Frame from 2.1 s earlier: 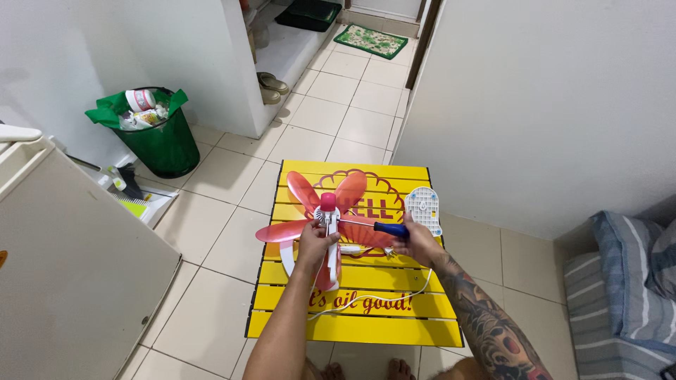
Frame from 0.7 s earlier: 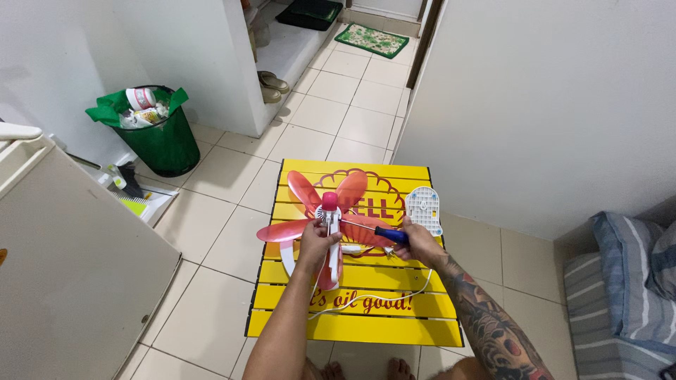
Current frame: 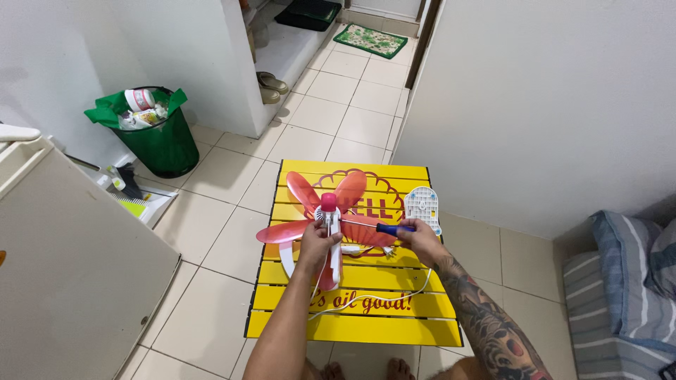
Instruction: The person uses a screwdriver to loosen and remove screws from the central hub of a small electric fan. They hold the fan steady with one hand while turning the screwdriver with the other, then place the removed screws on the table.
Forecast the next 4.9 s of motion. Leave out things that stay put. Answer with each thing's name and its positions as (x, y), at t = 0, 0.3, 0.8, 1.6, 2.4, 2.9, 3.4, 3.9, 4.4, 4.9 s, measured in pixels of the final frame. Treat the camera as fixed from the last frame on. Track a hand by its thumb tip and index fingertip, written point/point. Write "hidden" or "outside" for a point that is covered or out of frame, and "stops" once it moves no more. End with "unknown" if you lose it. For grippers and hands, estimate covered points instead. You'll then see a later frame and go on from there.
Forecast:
blue-handled screwdriver: (380, 227) (380, 231) (381, 220) (383, 218) (383, 224) (386, 239) (389, 242) (394, 247) (399, 245) (399, 242)
left hand: (339, 234)/(325, 220) (339, 233)/(325, 220) (340, 234)/(325, 221) (341, 235)/(324, 218) (343, 235)/(326, 217) (348, 241)/(326, 215) (343, 238)/(335, 227) (349, 233)/(344, 216) stops
right hand: (399, 230)/(401, 225) (396, 240)/(394, 231) (403, 209)/(400, 215) (402, 214)/(405, 210) (404, 220)/(405, 219) (399, 243)/(395, 244) (402, 250)/(400, 245) (410, 257)/(407, 254) (436, 245)/(426, 255) (441, 243)/(424, 251)

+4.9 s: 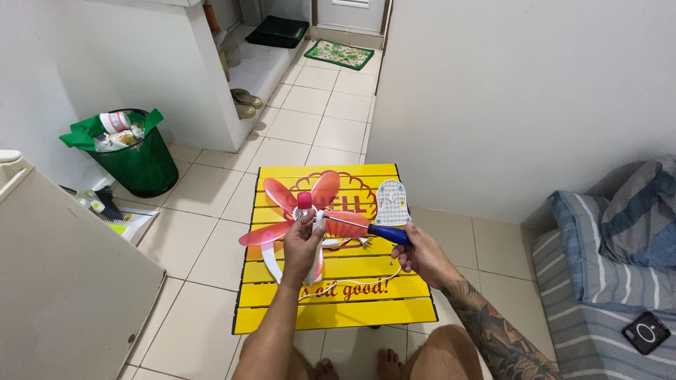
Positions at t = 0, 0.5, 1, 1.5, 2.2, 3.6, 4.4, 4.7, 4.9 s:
blue-handled screwdriver: (372, 229) (375, 234) (376, 244) (396, 225) (413, 245) (403, 238) (362, 250) (355, 269) (351, 282)
white curved plastic fan arm: (316, 249) (317, 250) (323, 250) (365, 258) (365, 282) (334, 293) (324, 322) (327, 309) (325, 307)
left hand: (322, 228)/(316, 212) (326, 228)/(321, 207) (330, 229)/(325, 211) (380, 245)/(375, 225) (381, 261)/(373, 252) (348, 260)/(340, 250) (340, 295)/(336, 286) (349, 279)/(333, 269) (342, 284)/(335, 280)
right hand: (409, 226)/(395, 236) (401, 232)/(393, 235) (393, 254)/(381, 250) (383, 234)/(389, 243) (407, 257)/(412, 259) (396, 245)/(396, 249) (355, 262)/(354, 262) (347, 279)/(347, 282) (344, 293)/(343, 292)

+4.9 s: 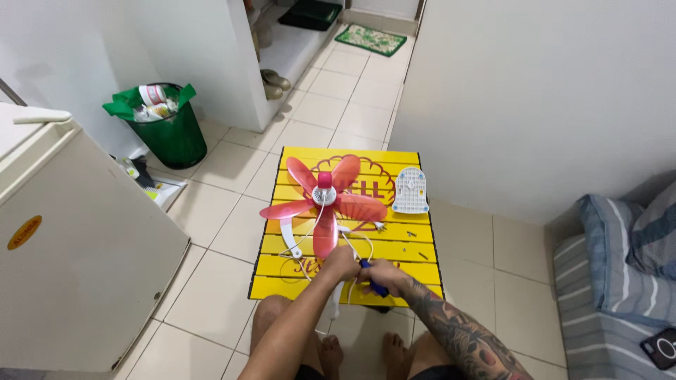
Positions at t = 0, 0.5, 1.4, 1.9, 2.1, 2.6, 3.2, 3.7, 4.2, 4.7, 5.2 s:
blue-handled screwdriver: (365, 266) (367, 272) (364, 237) (360, 234) (361, 236) (368, 235) (382, 227) (386, 231) (388, 233) (392, 230) (387, 231)
small fan with pink blades: (324, 193) (324, 193) (324, 193) (324, 193) (324, 193) (324, 193) (327, 191) (328, 192) (332, 178) (333, 146) (327, 158)
white curved plastic fan arm: (338, 287) (329, 275) (326, 228) (271, 243) (276, 252) (285, 251) hidden hidden (284, 248) stops
left hand: (356, 268)/(350, 263) (348, 243)/(338, 242) (324, 213)/(319, 204) (271, 225)/(271, 230) (275, 239)/(274, 240) (286, 234)/(272, 234) (316, 173)/(317, 196) (325, 172)/(328, 186) (328, 157)/(339, 171) (321, 140)/(329, 139) (313, 162)/(320, 155)
right hand: (358, 276)/(356, 275) (363, 283)/(361, 283) (354, 249)/(363, 253) (355, 246)/(359, 248) (356, 248)/(360, 249) (363, 248)/(367, 247) (378, 242)/(380, 242) (382, 243)/(382, 243) (383, 244)/(383, 244) (385, 243)/(384, 239) (382, 251)/(381, 239)

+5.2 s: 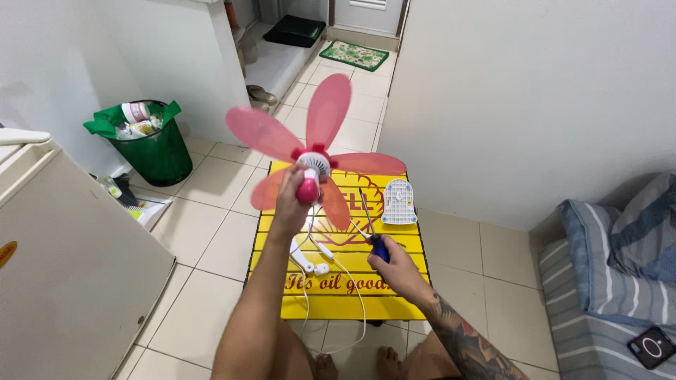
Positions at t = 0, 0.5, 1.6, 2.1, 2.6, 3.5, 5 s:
blue-handled screwdriver: (375, 239) (358, 245) (346, 241) (344, 240) (341, 241) (334, 241) (328, 241)
small fan with pink blades: (313, 169) (309, 187) (308, 198) (310, 200) (309, 203) (303, 206) (297, 207)
left hand: (299, 173)/(306, 166) (301, 203)/(309, 180) (309, 223)/(313, 197) (310, 226)/(310, 202) (300, 207)/(319, 203) (287, 208)/(313, 204) (281, 207)/(308, 203)
right hand: (371, 258)/(370, 246) (360, 265)/(362, 246) (355, 253)/(345, 247) (354, 254)/(345, 247) (347, 254)/(340, 246) (346, 257)/(341, 250) (332, 260)/(343, 247)

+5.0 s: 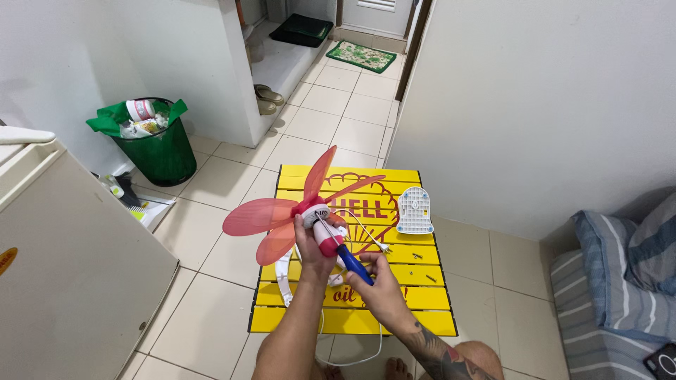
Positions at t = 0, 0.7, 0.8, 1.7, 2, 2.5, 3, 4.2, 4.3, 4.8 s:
right hand: (349, 273)/(360, 258) (352, 278)/(364, 262) (349, 275)/(364, 257) (356, 269)/(357, 265) (353, 271)/(358, 262) (354, 273)/(364, 262) (351, 274)/(361, 260) (350, 282)/(355, 268) (353, 279)/(357, 266) (363, 270)/(362, 262)

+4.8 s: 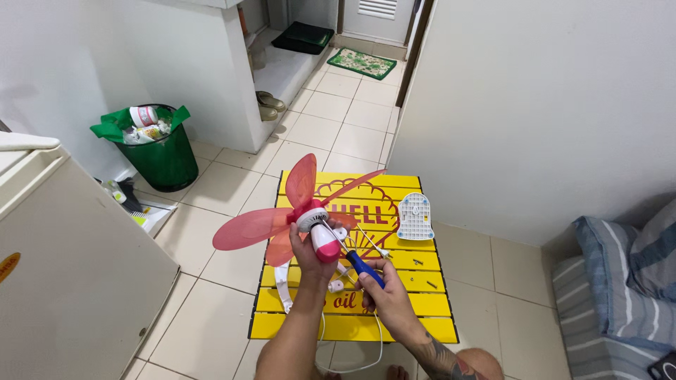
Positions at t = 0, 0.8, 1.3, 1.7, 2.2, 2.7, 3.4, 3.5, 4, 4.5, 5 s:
right hand: (365, 275)/(364, 267) (364, 274)/(364, 267) (363, 274)/(362, 269) (362, 274)/(361, 269) (363, 272)/(351, 283) (365, 273)/(344, 282) (365, 269)/(353, 280) stops

